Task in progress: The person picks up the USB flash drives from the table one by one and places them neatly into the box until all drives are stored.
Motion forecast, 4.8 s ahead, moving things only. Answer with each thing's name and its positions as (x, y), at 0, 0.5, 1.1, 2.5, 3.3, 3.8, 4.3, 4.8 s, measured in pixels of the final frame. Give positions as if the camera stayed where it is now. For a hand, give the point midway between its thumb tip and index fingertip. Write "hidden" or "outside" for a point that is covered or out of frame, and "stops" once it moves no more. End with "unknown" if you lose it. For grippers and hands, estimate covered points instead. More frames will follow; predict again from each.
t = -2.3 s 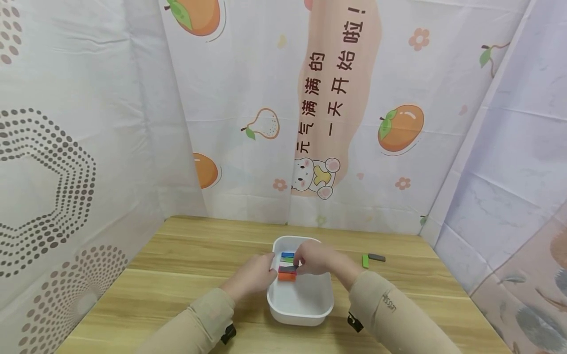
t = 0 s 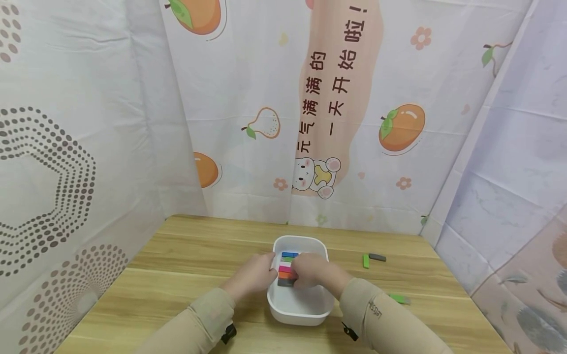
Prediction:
right hand: (296, 287) (295, 276) (301, 247) (340, 236) (361, 244) (374, 251) (387, 260) (398, 270)

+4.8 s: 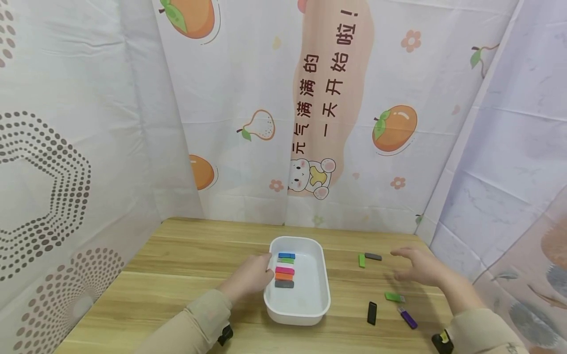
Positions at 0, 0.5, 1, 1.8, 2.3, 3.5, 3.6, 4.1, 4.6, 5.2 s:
green USB flash drive: (394, 297) (394, 297) (394, 297) (393, 296) (393, 297) (392, 293) (392, 291) (392, 280) (387, 270) (383, 266)
right hand: (393, 268) (400, 279) (402, 292) (401, 303) (402, 304) (402, 303) (402, 300) (399, 289) (393, 279) (389, 275)

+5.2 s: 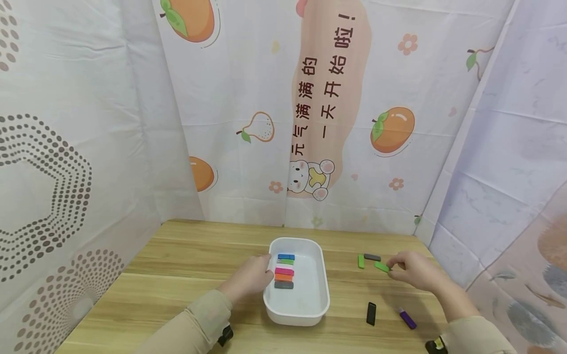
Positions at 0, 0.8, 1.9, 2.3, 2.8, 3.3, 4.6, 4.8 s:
green USB flash drive: (382, 266) (365, 263) (335, 255) (325, 253) (314, 252) (305, 254) (286, 281) (284, 284)
right hand: (388, 276) (369, 272) (340, 261) (331, 260) (319, 259) (310, 260) (291, 287) (290, 290)

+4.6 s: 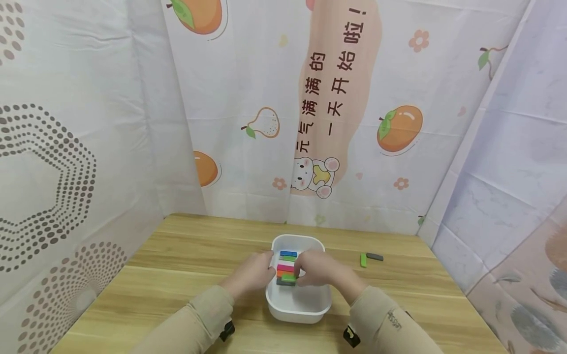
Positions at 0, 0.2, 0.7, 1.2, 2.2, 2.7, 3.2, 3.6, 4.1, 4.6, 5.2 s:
right hand: (294, 285) (293, 288) (292, 291) (292, 292) (292, 292) (293, 284) (298, 264) (312, 250) (323, 243) (341, 243) (363, 254)

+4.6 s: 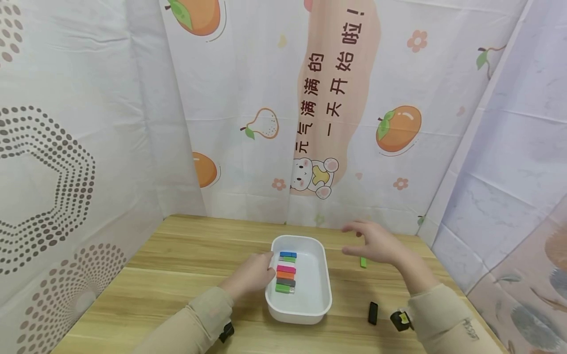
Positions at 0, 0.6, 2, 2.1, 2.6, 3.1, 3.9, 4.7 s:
purple USB flash drive: (408, 318) (408, 318) (408, 318) (408, 318) (408, 316) (405, 313) (402, 307) (394, 289)
right hand: (340, 243) (362, 254) (406, 305) (407, 308) (415, 321) unknown

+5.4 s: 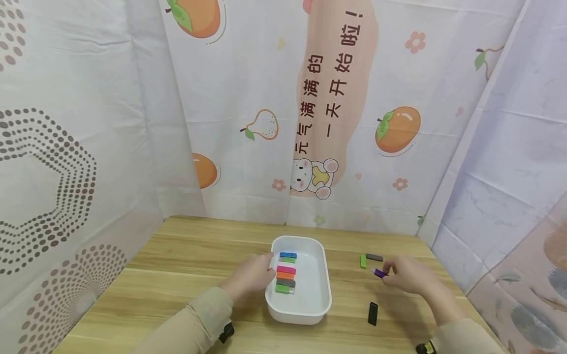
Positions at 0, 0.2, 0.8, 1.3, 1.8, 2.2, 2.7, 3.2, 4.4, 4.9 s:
purple USB flash drive: (380, 273) (376, 269) (362, 259) (350, 254) (337, 252) (328, 254) (319, 259) (306, 268) (288, 288) (285, 293)
right hand: (385, 282) (381, 278) (367, 268) (353, 262) (339, 259) (331, 261) (322, 267) (309, 277) (292, 296) (290, 300)

